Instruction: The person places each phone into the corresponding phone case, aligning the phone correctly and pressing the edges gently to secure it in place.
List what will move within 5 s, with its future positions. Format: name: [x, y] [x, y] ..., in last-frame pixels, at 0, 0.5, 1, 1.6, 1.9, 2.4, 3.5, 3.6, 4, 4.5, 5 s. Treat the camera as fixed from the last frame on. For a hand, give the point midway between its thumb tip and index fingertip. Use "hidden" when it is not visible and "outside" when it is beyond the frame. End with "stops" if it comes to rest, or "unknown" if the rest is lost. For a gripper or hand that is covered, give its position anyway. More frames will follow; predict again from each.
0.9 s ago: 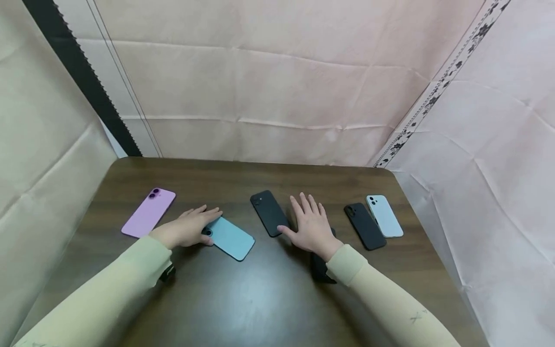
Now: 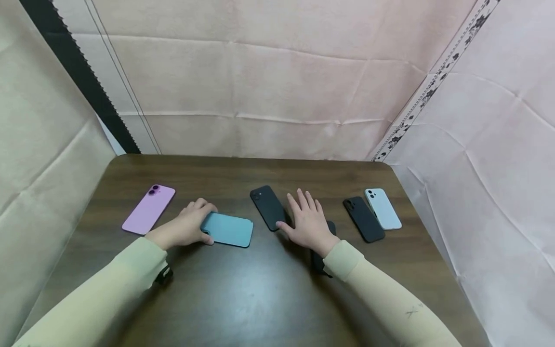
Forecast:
teal smartphone: [226, 229] [223, 232] [223, 230] [237, 220] [245, 221] [246, 221] [247, 200] [245, 199] [244, 199] [242, 200] [244, 204]
left hand: [215, 226] [211, 227] [209, 222] [220, 214] [227, 213] [230, 213] [219, 190] [221, 190] [223, 192] [224, 193] [226, 195]

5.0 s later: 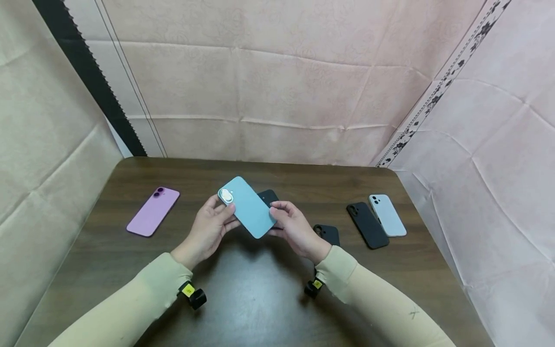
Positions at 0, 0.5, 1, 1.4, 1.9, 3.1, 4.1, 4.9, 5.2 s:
teal smartphone: [247, 207] [250, 221] [254, 230] [256, 233] [261, 233] [258, 226] [252, 226] stops
black phone case: [329, 239] [329, 239] [329, 239] [329, 239] [329, 239] [329, 239] [329, 239] [320, 246] [322, 245]
left hand: [230, 198] [237, 207] [243, 214] [246, 217] [250, 219] [256, 225] [249, 224] [242, 217] unknown
right hand: [269, 207] [270, 205] [268, 204] [267, 204] [268, 203] [268, 198] [313, 218] [321, 226] [322, 228]

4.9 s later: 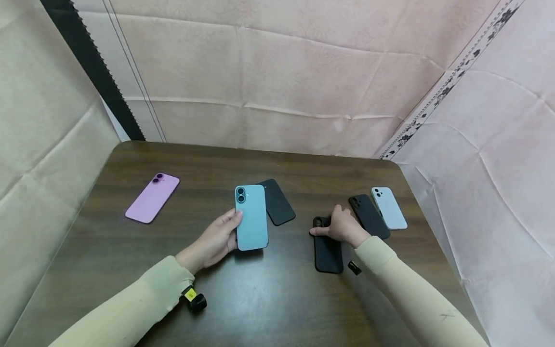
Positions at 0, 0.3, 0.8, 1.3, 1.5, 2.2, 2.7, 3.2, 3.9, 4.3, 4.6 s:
black phone case: [328, 246] [330, 245] [332, 247] [332, 247] [329, 246] [325, 238] [319, 230] [306, 222] [287, 226] [275, 228] [273, 229]
right hand: [323, 219] [323, 221] [324, 221] [326, 220] [327, 220] [329, 216] [324, 205] [313, 196] [293, 197] [285, 198] [284, 198]

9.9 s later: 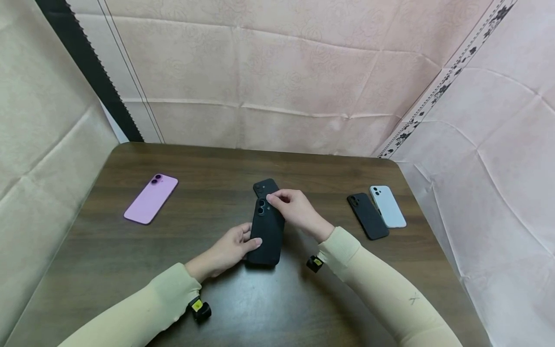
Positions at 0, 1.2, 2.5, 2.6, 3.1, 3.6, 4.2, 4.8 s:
black phone case: [265, 231] [266, 231] [268, 234] [266, 230] [261, 218] [262, 212] stops
left hand: [261, 234] [262, 233] [264, 235] [263, 231] [257, 221] [259, 225] stops

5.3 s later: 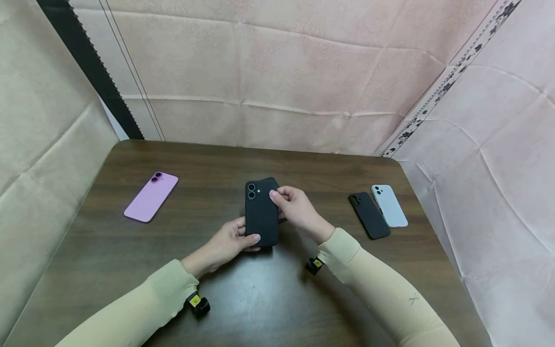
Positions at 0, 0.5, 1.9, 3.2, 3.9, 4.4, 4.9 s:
black phone case: [261, 214] [266, 210] [260, 218] [246, 204] [255, 218] stops
left hand: [260, 227] [262, 230] [249, 201] [233, 191] [242, 202] stops
right hand: [268, 196] [272, 192] [264, 199] [260, 218] [263, 205] stops

